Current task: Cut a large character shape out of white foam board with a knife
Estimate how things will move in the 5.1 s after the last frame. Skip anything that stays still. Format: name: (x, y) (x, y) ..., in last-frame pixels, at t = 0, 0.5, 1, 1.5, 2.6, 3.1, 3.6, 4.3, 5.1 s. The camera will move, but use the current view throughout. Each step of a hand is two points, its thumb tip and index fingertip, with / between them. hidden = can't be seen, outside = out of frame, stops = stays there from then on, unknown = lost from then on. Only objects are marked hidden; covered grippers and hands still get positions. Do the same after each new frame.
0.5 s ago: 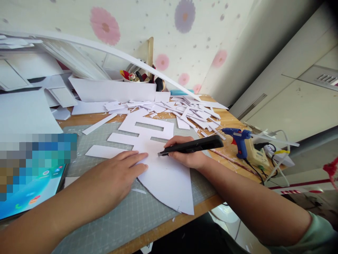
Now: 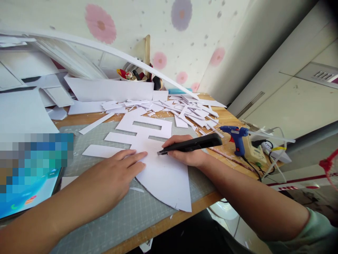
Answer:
black utility knife: (191, 145) (194, 145) (200, 148) (201, 147) (232, 153) (193, 132) (202, 144) (188, 134) (184, 135)
white foam board character cutout: (152, 155) (152, 155) (152, 155) (152, 155) (152, 155) (152, 156) (153, 159) (158, 174) (157, 175)
left hand: (121, 175)/(143, 168) (121, 173)/(143, 168) (124, 173)/(143, 168) (124, 174)/(146, 166) (123, 173)/(146, 167) (125, 173)/(148, 172) (125, 171)/(142, 165) (136, 169)/(150, 164) (135, 169)/(152, 166)
right hand: (170, 154)/(163, 150) (174, 155)/(167, 151) (179, 157)/(172, 152) (179, 158)/(171, 154) (206, 166)/(197, 161) (167, 140)/(164, 134) (179, 147)/(177, 143) (166, 140)/(165, 135) (169, 138)/(166, 133)

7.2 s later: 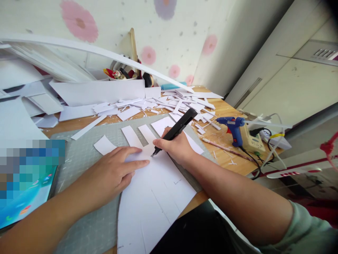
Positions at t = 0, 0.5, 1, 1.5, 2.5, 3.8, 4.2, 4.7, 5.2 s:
black utility knife: (175, 131) (177, 130) (193, 134) (183, 158) (182, 171) (195, 193) (203, 206) (213, 225) (225, 241)
left hand: (129, 169)/(149, 164) (128, 168)/(148, 163) (127, 171)/(151, 161) (130, 171)/(151, 160) (136, 169)/(153, 158) (136, 169)/(155, 156) (134, 169)/(155, 156) stops
right hand: (152, 141)/(165, 143) (155, 141)/(165, 142) (168, 139)/(171, 135) (161, 156)/(166, 152) (160, 166)/(164, 161) (170, 184)/(173, 179) (176, 193)/(179, 188) (183, 203)/(185, 203) (192, 214)/(195, 211)

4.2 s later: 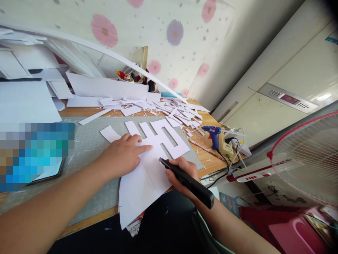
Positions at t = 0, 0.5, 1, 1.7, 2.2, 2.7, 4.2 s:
black utility knife: (185, 180) (190, 190) (197, 201) (211, 221) (217, 196) (178, 154) (182, 172)
right hand: (167, 171)/(170, 168) (172, 178)/(174, 176) (177, 186)/(180, 183) (186, 202)/(188, 198) (190, 178)/(192, 176) (160, 150)/(161, 146) (165, 163)/(165, 162)

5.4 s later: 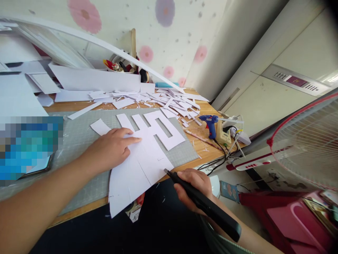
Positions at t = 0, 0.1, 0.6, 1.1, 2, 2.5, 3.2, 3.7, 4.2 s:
black utility knife: (201, 202) (201, 202) (201, 209) (191, 196) (194, 144) (184, 137) (183, 140) (182, 138) (180, 136)
white foam board character cutout: (140, 152) (140, 152) (140, 152) (136, 146) stops
left hand: (125, 147)/(139, 141) (125, 147)/(139, 141) (129, 147)/(139, 141) (131, 142)/(134, 136) (134, 156)/(151, 153) (134, 159)/(152, 155) (135, 160)/(152, 156) (139, 163)/(151, 157) (132, 157)/(152, 155)
right hand: (178, 185)/(177, 179) (179, 186)/(178, 180) (179, 189)/(178, 182) (171, 180)/(169, 175) (173, 143)/(172, 136) (164, 137)/(170, 145) (161, 141)/(168, 149) (157, 144)/(164, 150) (157, 143)/(165, 146)

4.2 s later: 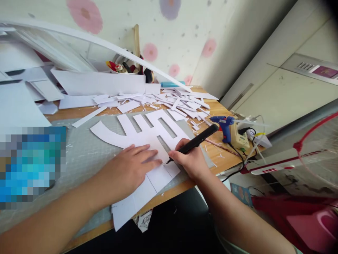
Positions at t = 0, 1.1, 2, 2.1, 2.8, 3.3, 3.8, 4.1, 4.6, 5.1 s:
black utility knife: (194, 143) (198, 140) (218, 148) (216, 147) (198, 140) (194, 141) (193, 142) (192, 141) stops
right hand: (168, 152)/(177, 154) (173, 145)/(181, 150) (226, 138)/(219, 147) (222, 138)/(217, 148) (172, 146)/(180, 152) (168, 148)/(178, 153) (167, 149)/(177, 154) (166, 150)/(176, 154) (169, 148)/(179, 152) (168, 148)/(178, 151)

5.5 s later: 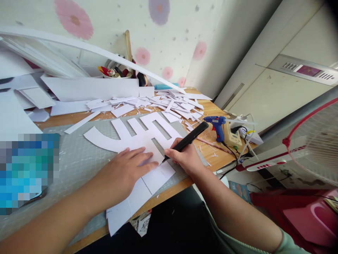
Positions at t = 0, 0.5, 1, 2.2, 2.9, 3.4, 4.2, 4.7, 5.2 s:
right hand: (162, 151)/(172, 153) (160, 153)/(172, 155) (163, 151)/(173, 153) (168, 147)/(176, 149) (175, 144)/(181, 146) (164, 151)/(172, 153) (161, 154)/(170, 155) (167, 148)/(175, 151) (170, 147)/(177, 150)

